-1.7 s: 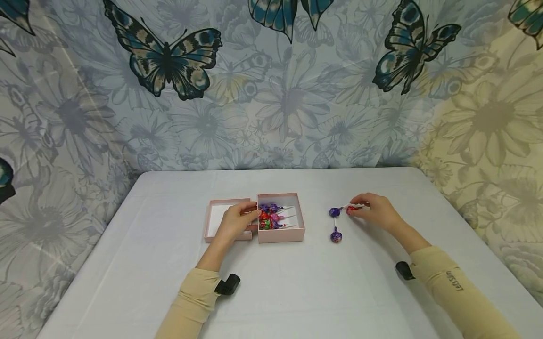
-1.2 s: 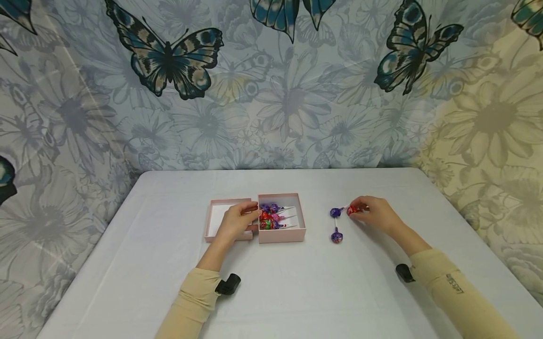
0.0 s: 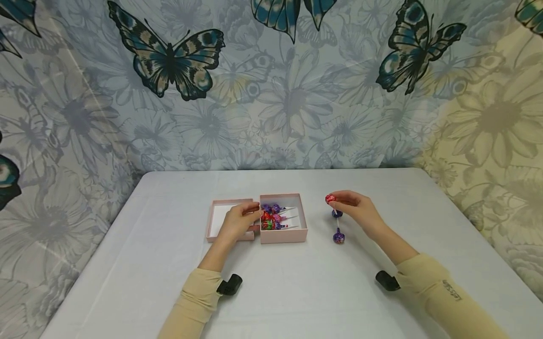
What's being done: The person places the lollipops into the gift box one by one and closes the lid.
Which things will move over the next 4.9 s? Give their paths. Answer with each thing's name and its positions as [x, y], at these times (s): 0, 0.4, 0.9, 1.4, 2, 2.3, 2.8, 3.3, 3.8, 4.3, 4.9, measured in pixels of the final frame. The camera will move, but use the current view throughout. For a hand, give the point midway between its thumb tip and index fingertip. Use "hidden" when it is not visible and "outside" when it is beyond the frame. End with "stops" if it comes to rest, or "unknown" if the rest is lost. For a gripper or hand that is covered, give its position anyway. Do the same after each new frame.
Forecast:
red lollipop: [329, 200] [314, 192] [289, 192] [278, 202] [276, 211] stops
right hand: [338, 199] [322, 193] [298, 193] [285, 204] [283, 213] [283, 213] [284, 214] [285, 208] [295, 201] [314, 199] [347, 205]

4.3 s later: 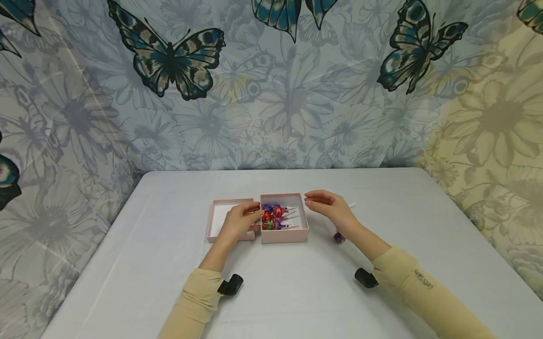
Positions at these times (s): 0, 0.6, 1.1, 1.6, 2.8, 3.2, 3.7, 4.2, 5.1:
purple lollipop: [337, 213] [337, 213] [337, 213] [338, 213] [325, 198] [311, 196] [288, 205] [277, 217] [273, 220]
right hand: [314, 199] [348, 204] [352, 207] [347, 213] [332, 199] [320, 197] [297, 205] [283, 219] [279, 223]

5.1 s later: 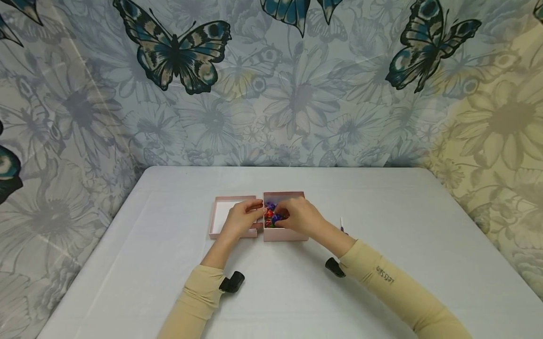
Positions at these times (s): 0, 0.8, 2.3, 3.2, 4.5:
purple and orange lollipop: [343, 238] [343, 238] [343, 238] [344, 236] [332, 228]
right hand: [282, 221] [287, 217] [339, 213] [352, 237] [342, 231]

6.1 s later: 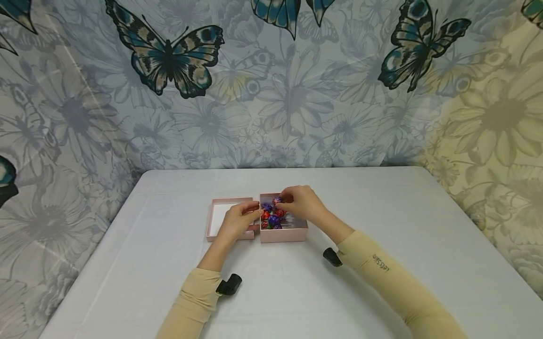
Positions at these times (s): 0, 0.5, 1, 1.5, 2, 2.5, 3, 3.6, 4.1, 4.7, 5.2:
purple and orange lollipop: [277, 202] [271, 203] [270, 203] [284, 213] [284, 213] [284, 213] [284, 213] [284, 213] [284, 213] [284, 213] hidden
pink gift box: [283, 218] [283, 218] [283, 218] [283, 218] [283, 218] [287, 218] [302, 218] stops
pink box lid: [230, 219] [230, 219] [230, 219] [230, 219] [230, 219] [230, 219] [230, 219] [230, 219] [229, 219] [229, 204] [265, 201]
left hand: [268, 207] [268, 207] [268, 207] [269, 207] [269, 207] [272, 207] [288, 206] [233, 196] [214, 213] [211, 199] [245, 199]
right hand: [284, 203] [279, 206] [280, 205] [289, 201] [312, 203] [314, 209] [330, 209] [289, 195] [261, 212] [261, 199] [301, 198]

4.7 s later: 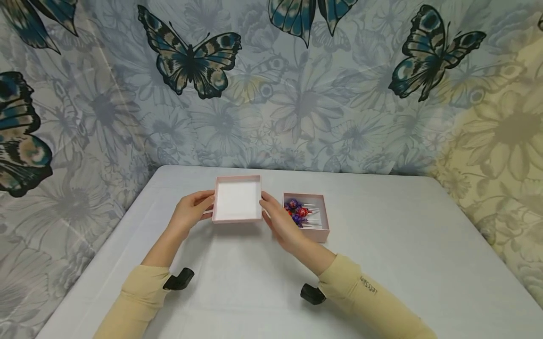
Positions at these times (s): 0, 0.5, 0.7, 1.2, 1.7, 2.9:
pink box lid: [238, 200] [272, 198] [279, 206] [296, 213] [305, 227] [310, 211]
left hand: [221, 194] [253, 196] [261, 204] [276, 208] [283, 219] [295, 207]
right hand: [268, 197] [307, 198] [314, 205] [336, 211] [336, 220] [333, 214]

